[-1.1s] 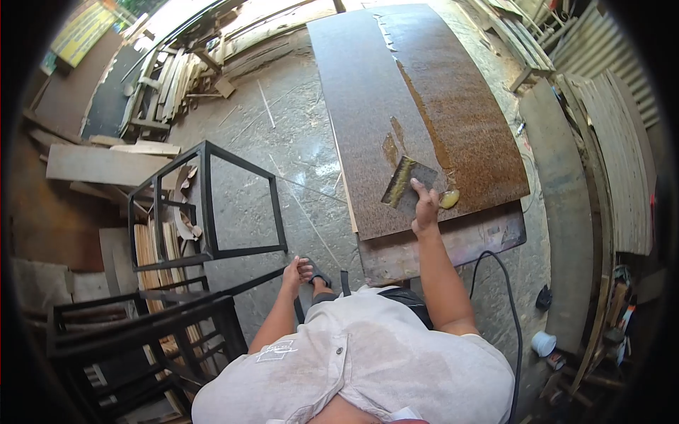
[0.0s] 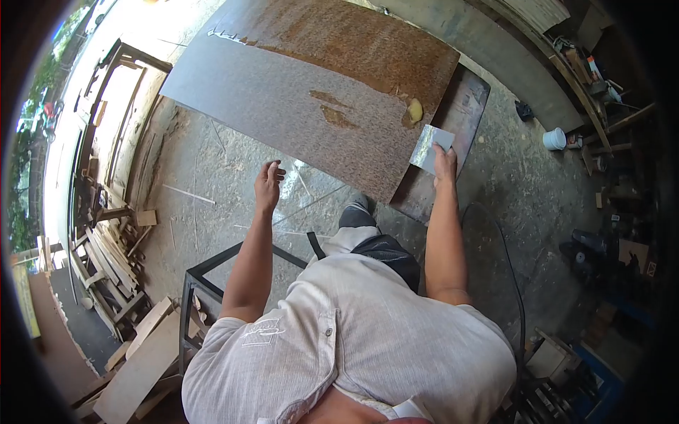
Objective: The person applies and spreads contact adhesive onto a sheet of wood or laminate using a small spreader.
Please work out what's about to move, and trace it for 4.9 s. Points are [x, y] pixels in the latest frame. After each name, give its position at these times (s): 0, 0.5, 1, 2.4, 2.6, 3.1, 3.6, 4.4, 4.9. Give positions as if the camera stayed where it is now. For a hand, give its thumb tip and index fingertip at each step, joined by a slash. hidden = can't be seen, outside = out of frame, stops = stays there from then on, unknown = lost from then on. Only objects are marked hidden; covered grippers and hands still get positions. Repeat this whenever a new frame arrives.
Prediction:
glue-stained metal spreader: [432, 149] [447, 35] hidden [312, 135] [298, 124] [293, 112] [311, 112] [337, 118] [316, 118]
left hand: [274, 163]/[281, 162] [290, 97]/[288, 82] [294, 93]/[285, 78] [281, 153]/[288, 157] [269, 143]/[274, 146] [265, 131]/[269, 134] [278, 132]/[282, 136] [296, 136]/[301, 140] [280, 142]/[280, 147]
right hand: [434, 141]/[435, 138] [447, 31]/[455, 29] [473, 62]/[491, 57] [350, 262]/[359, 264] [330, 300]/[341, 297] [304, 317]/[306, 317] [297, 311]/[295, 312] [397, 277]/[389, 285] [450, 300]/[473, 288]

